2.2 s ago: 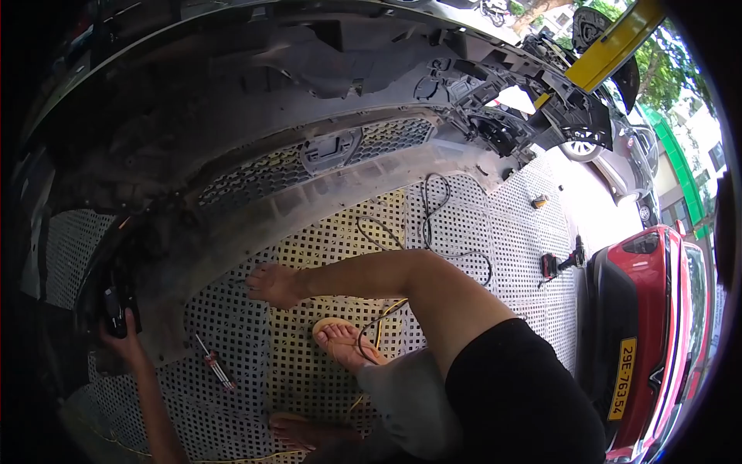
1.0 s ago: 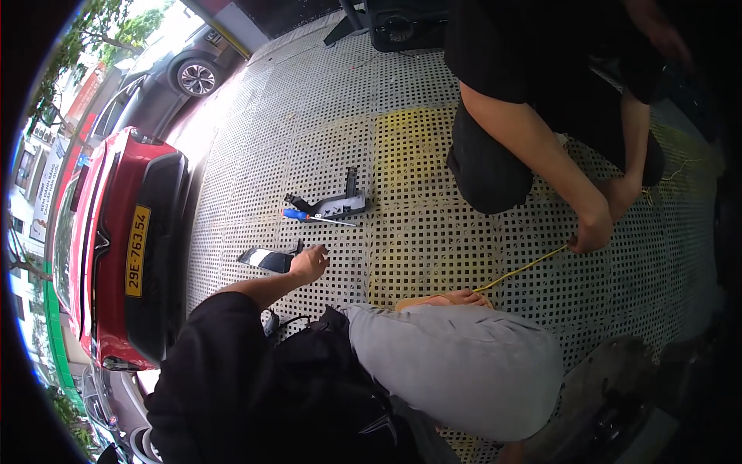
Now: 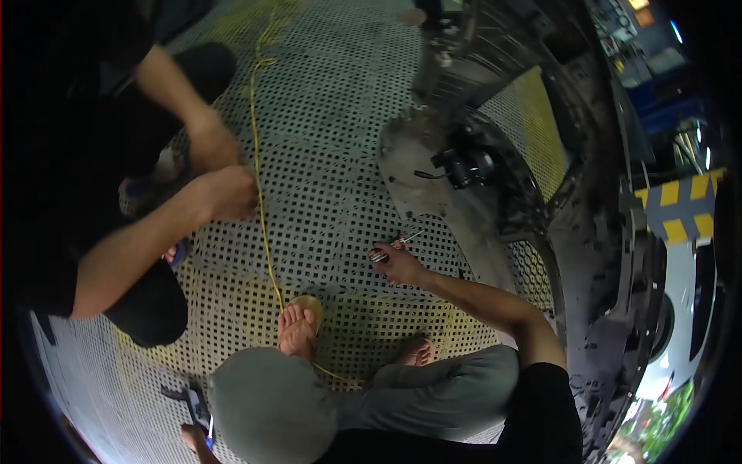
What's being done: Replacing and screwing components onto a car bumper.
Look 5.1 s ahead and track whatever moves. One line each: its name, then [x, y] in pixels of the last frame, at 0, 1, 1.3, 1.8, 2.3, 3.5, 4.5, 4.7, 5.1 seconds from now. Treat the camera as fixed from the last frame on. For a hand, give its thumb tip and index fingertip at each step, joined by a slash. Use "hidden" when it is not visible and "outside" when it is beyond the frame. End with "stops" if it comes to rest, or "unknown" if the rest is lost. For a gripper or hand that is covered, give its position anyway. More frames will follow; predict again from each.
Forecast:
long screwdriver with blue and orange handle: [210, 438] hidden hidden hidden [213, 446] outside [464, 294] [443, 285] [394, 271]
small screwdriver with clear and orange handle: [388, 249] [403, 277] stops
small metal screw: hidden hidden hidden hidden hidden hidden [431, 186] [422, 173] [405, 161]
left hand: [192, 419]/[192, 420] [374, 252]/[369, 250] [456, 248]/[457, 245] [461, 250]/[456, 247] [428, 321]/[426, 314] [462, 301]/[461, 303] [436, 175]/[434, 185] [422, 161]/[427, 172] [409, 150]/[411, 162]
right hand: [376, 266]/[377, 249] [457, 326]/[443, 316] [444, 356]/[433, 342] [438, 400]/[434, 392] [227, 441]/[215, 436] outside [464, 318]/[466, 301] [442, 305]/[443, 292] [391, 286]/[393, 275]

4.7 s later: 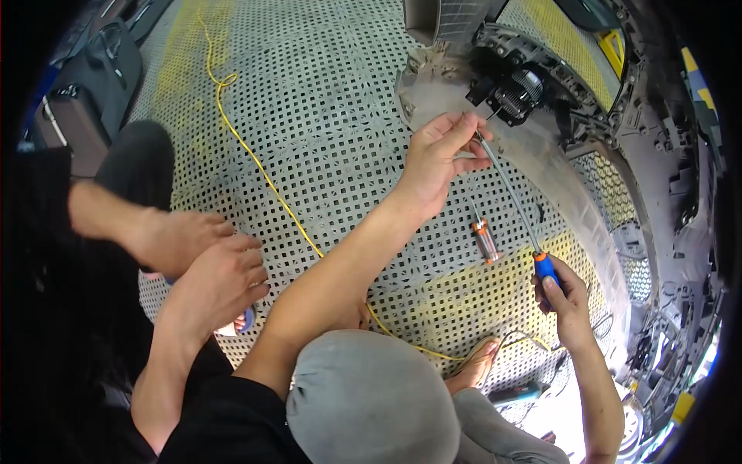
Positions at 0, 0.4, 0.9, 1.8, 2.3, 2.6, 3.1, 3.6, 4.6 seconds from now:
long screwdriver with blue and orange handle: [538, 253] [480, 253] [440, 228] [443, 161] [444, 144] [450, 144] [450, 152] [456, 148] [444, 134]
small metal screw: [477, 132] [446, 120] [442, 88] hidden hidden hidden hidden hidden hidden
left hand: [471, 118]/[481, 128] [445, 105]/[453, 117] [442, 76]/[449, 93] [496, 84]/[501, 80] [501, 79]/[502, 75] [498, 77]/[502, 71] [485, 78]/[483, 68] [437, 59]/[416, 51] [428, 167]/[424, 175]
right hand: [544, 280]/[539, 259] [483, 275]/[480, 255] [431, 250]/[439, 233] [431, 174]/[427, 169] [436, 156]/[423, 154] [441, 158]/[429, 155] [432, 160]/[441, 160] [444, 158]/[444, 159] [544, 109]/[519, 122]

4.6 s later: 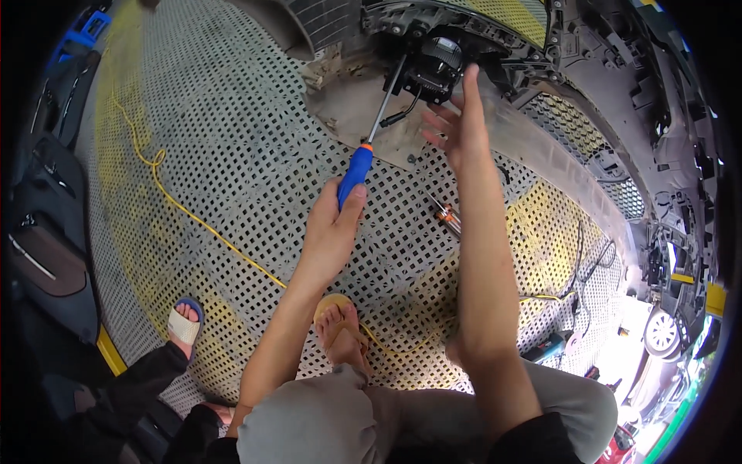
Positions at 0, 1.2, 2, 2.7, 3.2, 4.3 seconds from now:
long screwdriver with blue and orange handle: [366, 146] [364, 137] [363, 126] [359, 118] [356, 129] [364, 125]
left hand: [361, 189]/[361, 196] [348, 165]/[362, 167] [348, 143]/[371, 156] [362, 135]/[341, 136] [367, 144]/[341, 139] [345, 130]/[381, 141]
right hand: [468, 75]/[449, 94] [434, 60]/[425, 70] stops

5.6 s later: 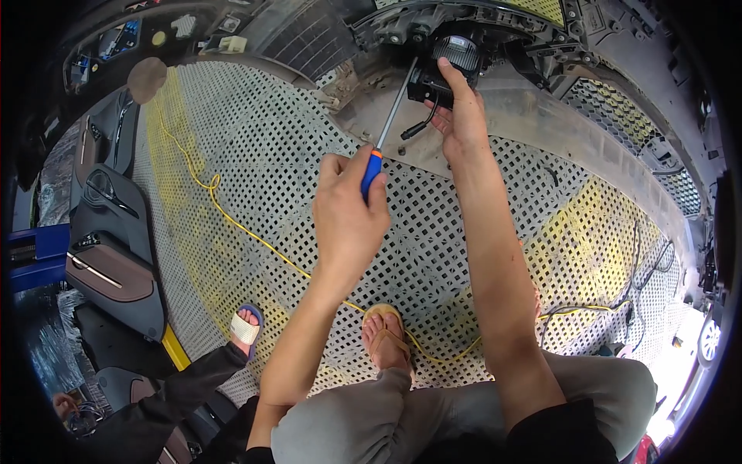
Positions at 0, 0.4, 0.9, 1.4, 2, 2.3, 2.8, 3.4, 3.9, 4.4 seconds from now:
left hand: [383, 178]/[371, 152] [361, 165]/[385, 172] [379, 170]/[364, 160] [378, 169]/[384, 159] [367, 155]/[369, 152] [394, 119]/[392, 78] [399, 51]/outside [403, 55]/[423, 1] [407, 55]/[423, 1] [409, 55]/outside
right hand: [444, 64]/[442, 78] [444, 67]/[443, 78] [443, 64]/[450, 80] [441, 63]/[443, 75] [357, 202]/[349, 199] [361, 193]/[351, 184] [365, 185]/[350, 177] [381, 176]/[364, 179] [375, 175]/[368, 188] [387, 169]/[368, 183]

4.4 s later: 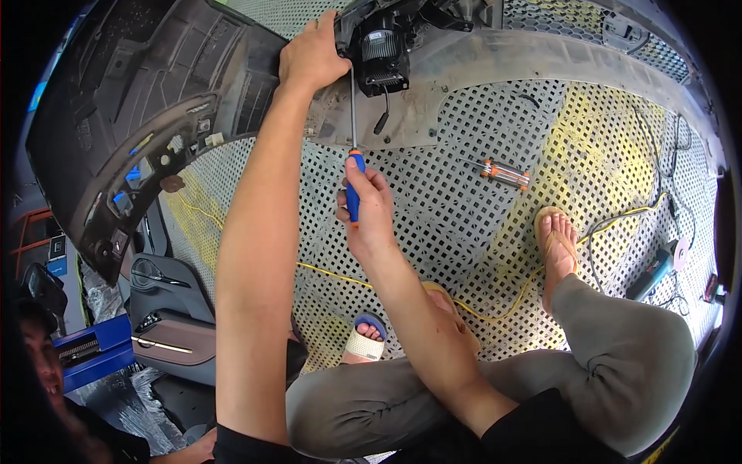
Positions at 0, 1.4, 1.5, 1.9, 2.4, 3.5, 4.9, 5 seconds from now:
left hand: [343, 60]/[328, 10] [343, 58]/[328, 9] [344, 59]/[329, 10] [343, 61]/[328, 10] [343, 60]/[329, 10] [378, 79]/[339, 6] stops
right hand: [360, 157]/[354, 175] [378, 154]/[347, 163] [364, 155]/[341, 167] [392, 148]/[355, 150] [382, 150]/[353, 160] [390, 148]/[358, 155] [364, 156]/[356, 162] [354, 163]/[363, 164]

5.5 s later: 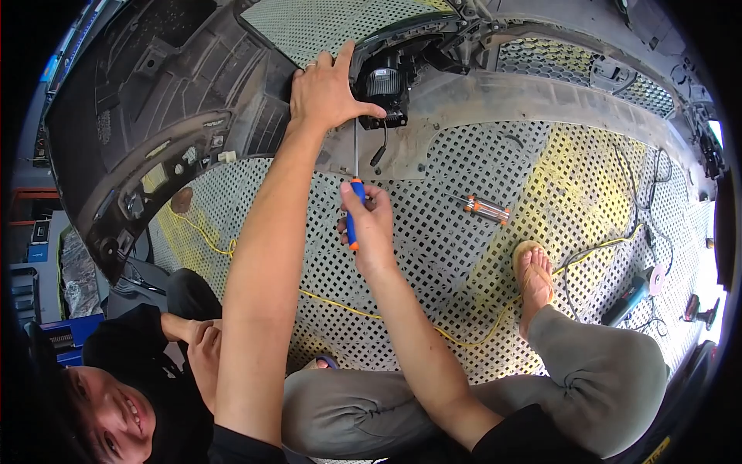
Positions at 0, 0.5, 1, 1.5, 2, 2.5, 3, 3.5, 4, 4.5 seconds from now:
long screwdriver with blue and orange handle: [356, 180] [355, 178] [355, 176] [356, 178] [345, 221] [344, 189] hidden hidden hidden [414, 240]
left hand: [380, 114]/[348, 42] [378, 113]/[347, 42] [378, 112]/[346, 42] [377, 110]/[345, 40] [408, 117]/[379, 61] [404, 111]/[355, 93] [403, 102]/[340, 108] [406, 101]/[342, 108] [408, 91]/[351, 102] [407, 92]/[353, 107]
right hand: [348, 187]/[355, 192] [373, 183]/[354, 188] [372, 179]/[352, 183] [370, 177]/[352, 185] [351, 181]/[342, 183] [346, 204]/[331, 198] [333, 209]/[343, 190] [338, 215]/[347, 189] [364, 261]/[377, 253] [419, 216]/[428, 208]

